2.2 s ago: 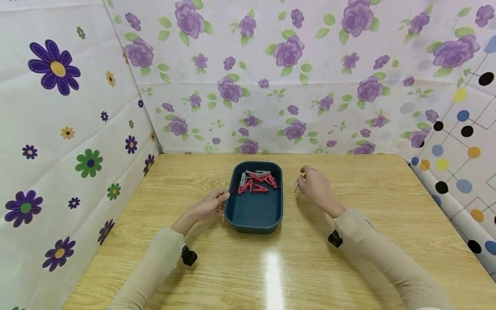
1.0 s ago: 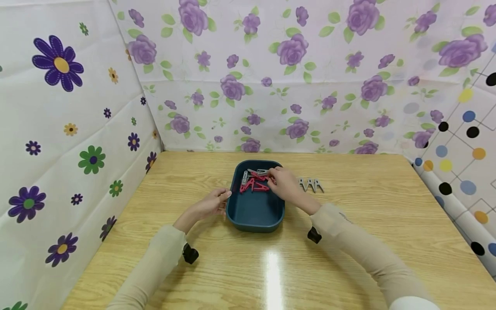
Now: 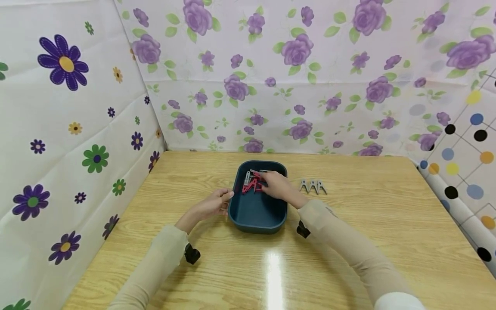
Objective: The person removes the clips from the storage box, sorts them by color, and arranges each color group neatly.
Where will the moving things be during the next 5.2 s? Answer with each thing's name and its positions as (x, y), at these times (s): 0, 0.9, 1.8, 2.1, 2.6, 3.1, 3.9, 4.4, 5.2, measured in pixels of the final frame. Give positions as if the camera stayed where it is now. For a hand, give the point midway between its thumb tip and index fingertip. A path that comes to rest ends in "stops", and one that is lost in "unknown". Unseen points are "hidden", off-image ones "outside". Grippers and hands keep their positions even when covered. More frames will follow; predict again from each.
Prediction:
gray clip: (248, 177) (245, 177) (252, 192) (253, 196) (253, 194) (254, 182) (268, 177) (279, 171) (304, 172)
red clip: (249, 185) (249, 185) (250, 200) (249, 204) stops
red clip: (259, 188) hidden hidden hidden (261, 204) stops
right hand: (257, 182) (245, 185) (249, 193) (254, 195) (252, 195) (253, 185) (265, 178) (277, 173) (300, 173)

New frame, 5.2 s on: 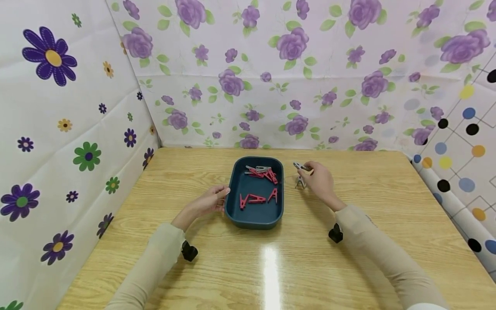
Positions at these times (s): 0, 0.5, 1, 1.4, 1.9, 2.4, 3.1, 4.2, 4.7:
gray clip: (300, 167) (315, 170) (326, 177) (325, 180) (326, 181) (325, 182) hidden (326, 182) (326, 182)
right hand: (296, 169) (311, 173) (323, 180) (323, 183) (327, 185) (325, 182) (302, 167) (263, 165) (256, 170)

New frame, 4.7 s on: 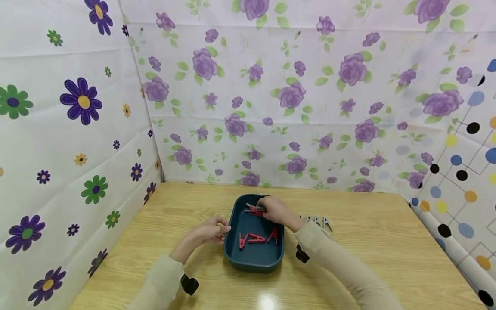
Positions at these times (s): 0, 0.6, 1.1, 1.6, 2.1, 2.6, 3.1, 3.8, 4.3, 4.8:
gray clip: (260, 208) hidden hidden (281, 202) (299, 203) (321, 204) (336, 219) (335, 223) stops
right hand: (257, 208) (257, 210) (268, 203) (279, 200) (297, 203) (317, 205) (331, 219) (333, 218) (311, 211) (303, 212)

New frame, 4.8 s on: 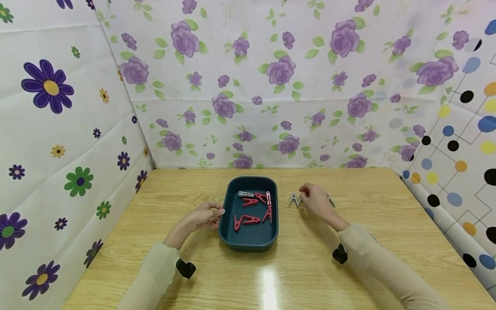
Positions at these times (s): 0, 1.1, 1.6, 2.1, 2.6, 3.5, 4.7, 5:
gray clip: (246, 194) (246, 194) (246, 194) (243, 194) (244, 197) hidden (277, 194) (285, 194)
red clip: (250, 201) (250, 201) (250, 201) (250, 201) (246, 205) (245, 211) stops
right hand: (296, 191) (274, 188) (254, 193) (241, 194) (239, 199) (249, 201) (279, 194) (284, 194)

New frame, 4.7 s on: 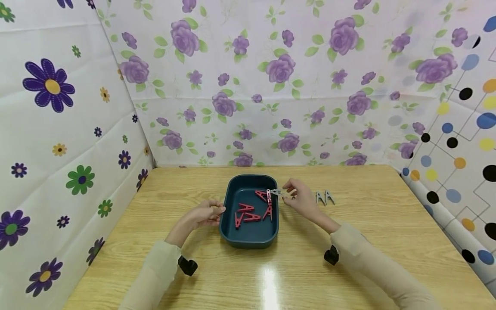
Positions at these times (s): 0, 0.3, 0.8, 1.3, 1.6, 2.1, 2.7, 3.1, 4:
gray clip: (277, 192) (285, 192) (300, 191) (310, 194) (313, 196) (319, 196) (333, 194) stops
right hand: (279, 192) (285, 192) (297, 193) (306, 197) (309, 199) (316, 199) (329, 198) (334, 198) (327, 191)

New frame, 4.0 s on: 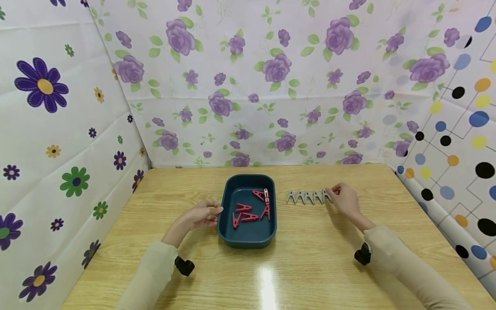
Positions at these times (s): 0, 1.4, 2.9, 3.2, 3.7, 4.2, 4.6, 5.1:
red clip: (267, 196) (267, 196) (268, 203) (267, 202) (266, 192) (268, 189) (274, 188) (283, 185)
right hand: (324, 189) (275, 186) (262, 196) (263, 196) (263, 189) (266, 188) (271, 190) (279, 189)

